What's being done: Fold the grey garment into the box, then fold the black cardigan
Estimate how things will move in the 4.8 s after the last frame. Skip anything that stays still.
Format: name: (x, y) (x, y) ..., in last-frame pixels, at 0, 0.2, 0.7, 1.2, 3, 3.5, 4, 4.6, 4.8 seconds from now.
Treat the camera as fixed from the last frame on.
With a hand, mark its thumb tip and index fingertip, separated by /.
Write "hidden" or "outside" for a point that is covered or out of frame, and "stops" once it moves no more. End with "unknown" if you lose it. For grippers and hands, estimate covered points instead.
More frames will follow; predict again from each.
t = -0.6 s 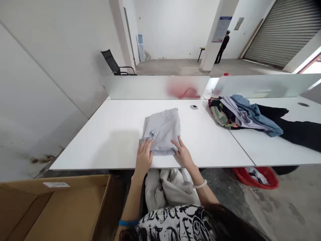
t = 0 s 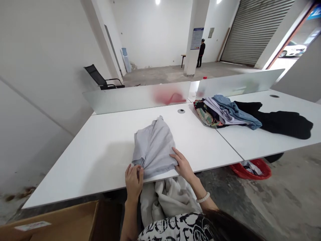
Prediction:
grey folded garment: (154, 150) (154, 150) (155, 151) (153, 154) (166, 171) (167, 174) (166, 178) (120, 189) outside
left hand: (141, 169)/(142, 168) (137, 161)/(137, 158) (152, 130)/(152, 129) (143, 138)/(140, 135) (148, 182)/(141, 175) unknown
right hand: (179, 165)/(169, 155) (178, 166)/(169, 157) (178, 166)/(166, 158) (178, 167)/(166, 161) (183, 174)/(182, 159) (173, 152)/(179, 157) (167, 149)/(168, 147) (119, 155)/(119, 145) (3, 196)/(5, 174)

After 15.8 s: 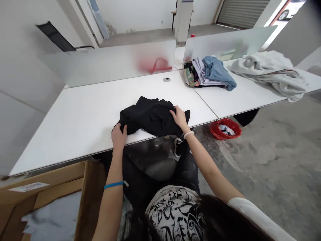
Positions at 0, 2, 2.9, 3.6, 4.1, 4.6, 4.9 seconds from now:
black cardigan with gold buttons: (150, 117) (144, 82) (152, 113) (141, 79) (129, 85) (140, 108) (140, 109)
left hand: (126, 125)/(123, 123) (98, 71)/(89, 63) (137, 131)/(137, 121) (66, 56)/(65, 49) (80, 20)/outside (113, 129)/(114, 126) (117, 150)/(114, 146)
right hand: (170, 110)/(172, 110) (175, 33)/(182, 17) (179, 127)/(172, 119) (229, 15)/(215, 20) outside unknown

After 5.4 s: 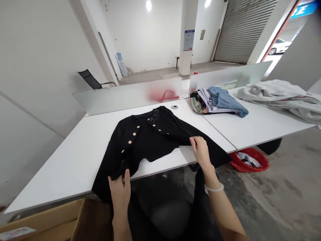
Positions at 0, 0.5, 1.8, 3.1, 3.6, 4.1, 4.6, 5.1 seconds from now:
black cardigan with gold buttons: (149, 136) (146, 140) (150, 139) (147, 143) (148, 142) (149, 142) (150, 141) (150, 140)
left hand: (129, 171)/(129, 166) (110, 167)/(108, 167) (136, 174)/(138, 165) (125, 184)/(132, 163) (126, 184)/(134, 166) (133, 177)/(134, 171) stops
right hand: (189, 139)/(187, 141) (177, 154)/(177, 143) (185, 153)/(180, 146) (135, 131)/(137, 127) (137, 118)/(137, 115) (141, 126)/(142, 122) (139, 135)/(140, 127) (162, 143)/(156, 138)

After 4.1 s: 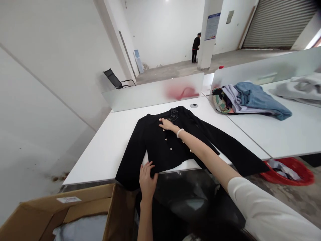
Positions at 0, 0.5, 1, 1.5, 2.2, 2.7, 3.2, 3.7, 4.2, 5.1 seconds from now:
black cardigan with gold buttons: (168, 141) (169, 140) (170, 139) (172, 139) (169, 139) (170, 141) (171, 143) stops
left hand: (154, 171)/(155, 167) (153, 171)/(154, 167) (153, 171)/(156, 166) (169, 121)/(168, 123) (166, 119)/(165, 119) (175, 121)/(173, 117) (182, 128)/(179, 123) (184, 132)/(182, 126) (174, 125)/(178, 123) (176, 124)/(174, 120)
right hand: (160, 124)/(160, 120) (159, 133)/(159, 125) (182, 143)/(176, 137) (210, 152)/(211, 149) (203, 150)/(202, 146) (229, 153)/(232, 148) (259, 112)/(262, 109) (177, 118)/(175, 115) (174, 117)/(175, 115) (179, 116)/(180, 113)

